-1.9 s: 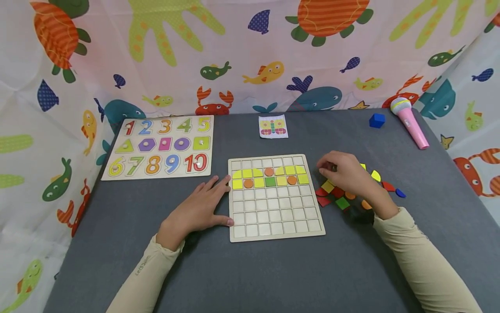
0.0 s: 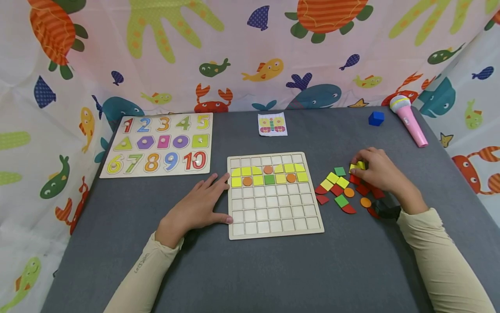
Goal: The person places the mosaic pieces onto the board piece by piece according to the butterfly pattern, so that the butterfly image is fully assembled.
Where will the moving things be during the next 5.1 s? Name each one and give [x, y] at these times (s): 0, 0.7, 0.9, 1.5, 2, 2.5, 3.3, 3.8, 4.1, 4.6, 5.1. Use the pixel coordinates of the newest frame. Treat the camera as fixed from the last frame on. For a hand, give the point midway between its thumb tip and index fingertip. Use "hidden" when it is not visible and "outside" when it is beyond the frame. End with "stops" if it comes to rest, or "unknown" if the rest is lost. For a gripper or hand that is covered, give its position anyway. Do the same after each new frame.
yellow quarter-circle tile: [361, 164] [360, 163] [360, 164] [362, 159] [332, 159] [300, 163] [249, 182] [237, 192] stops
right hand: [352, 168] [357, 164] [360, 164] [361, 159] [334, 158] [302, 162] [252, 180] [241, 189] [240, 190] [243, 189] [262, 188]

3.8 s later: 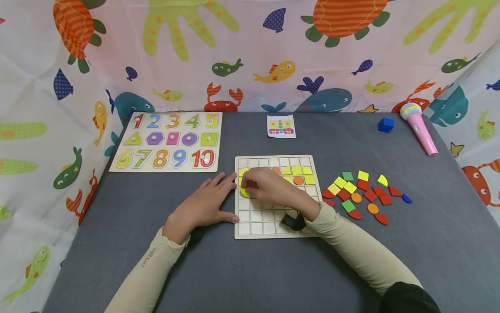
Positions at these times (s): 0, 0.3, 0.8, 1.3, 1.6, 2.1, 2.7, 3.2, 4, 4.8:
yellow square tile: [334, 189] [334, 189] [334, 189] [334, 189] [334, 189] [334, 189] [333, 189] [334, 186] [290, 183] [261, 189]
right hand: [248, 189] [247, 190] [250, 189] [269, 189] [286, 186] [320, 179] [332, 189] [337, 186] [295, 182] [265, 187]

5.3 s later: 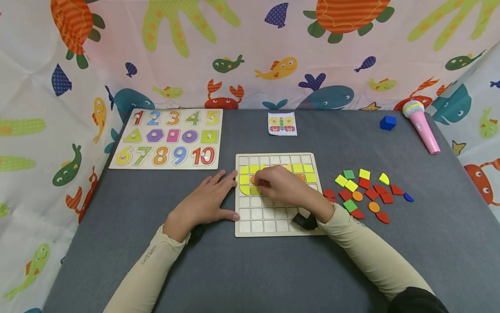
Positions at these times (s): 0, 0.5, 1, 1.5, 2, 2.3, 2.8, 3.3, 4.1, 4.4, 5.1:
yellow square tile: [341, 180] [341, 180] [341, 180] [342, 181] [343, 181] [341, 180] [341, 179] [325, 178] [281, 184] [270, 188] [266, 189]
right hand: [260, 187] [259, 187] [270, 188] [304, 182] [332, 181] [338, 180] [339, 179] [325, 176] [282, 181] [270, 184] [267, 185]

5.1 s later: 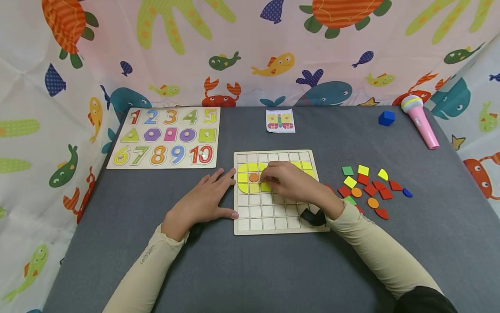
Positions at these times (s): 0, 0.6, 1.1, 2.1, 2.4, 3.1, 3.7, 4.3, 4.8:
green square tile: [348, 171] [348, 171] [348, 171] [348, 170] [348, 170] [326, 167] [299, 175] [279, 185] [277, 187]
right hand: [265, 183] [267, 185] [297, 182] [345, 169] [346, 171] [330, 165] [300, 173] [281, 183] [278, 185]

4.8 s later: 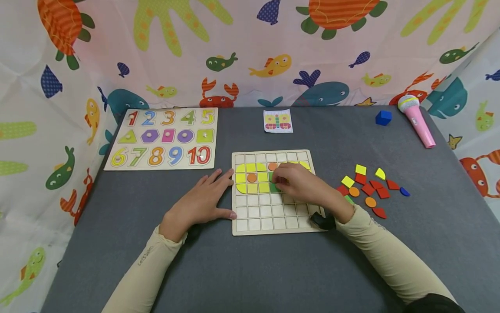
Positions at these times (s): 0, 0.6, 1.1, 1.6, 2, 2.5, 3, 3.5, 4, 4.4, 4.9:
yellow square tile: [361, 170] [361, 170] [361, 170] [361, 170] [361, 169] [357, 168] [332, 169] [308, 176] [290, 183] [286, 186] [286, 186]
right hand: [276, 185] [280, 184] [312, 175] [342, 167] [358, 169] [356, 166] [333, 166] [309, 174] [290, 181] [286, 184] [287, 185]

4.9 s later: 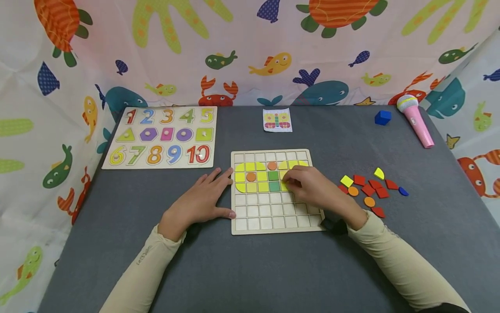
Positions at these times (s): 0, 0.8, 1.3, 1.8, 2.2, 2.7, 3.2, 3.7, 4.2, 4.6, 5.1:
yellow square tile: [347, 181] [347, 180] [346, 180] [347, 178] [332, 173] [307, 175] [297, 185] stops
right hand: [286, 184] [330, 172] [341, 180] [344, 178] [331, 173] [310, 174] [297, 181] [294, 183] [298, 184] [320, 176] [349, 166]

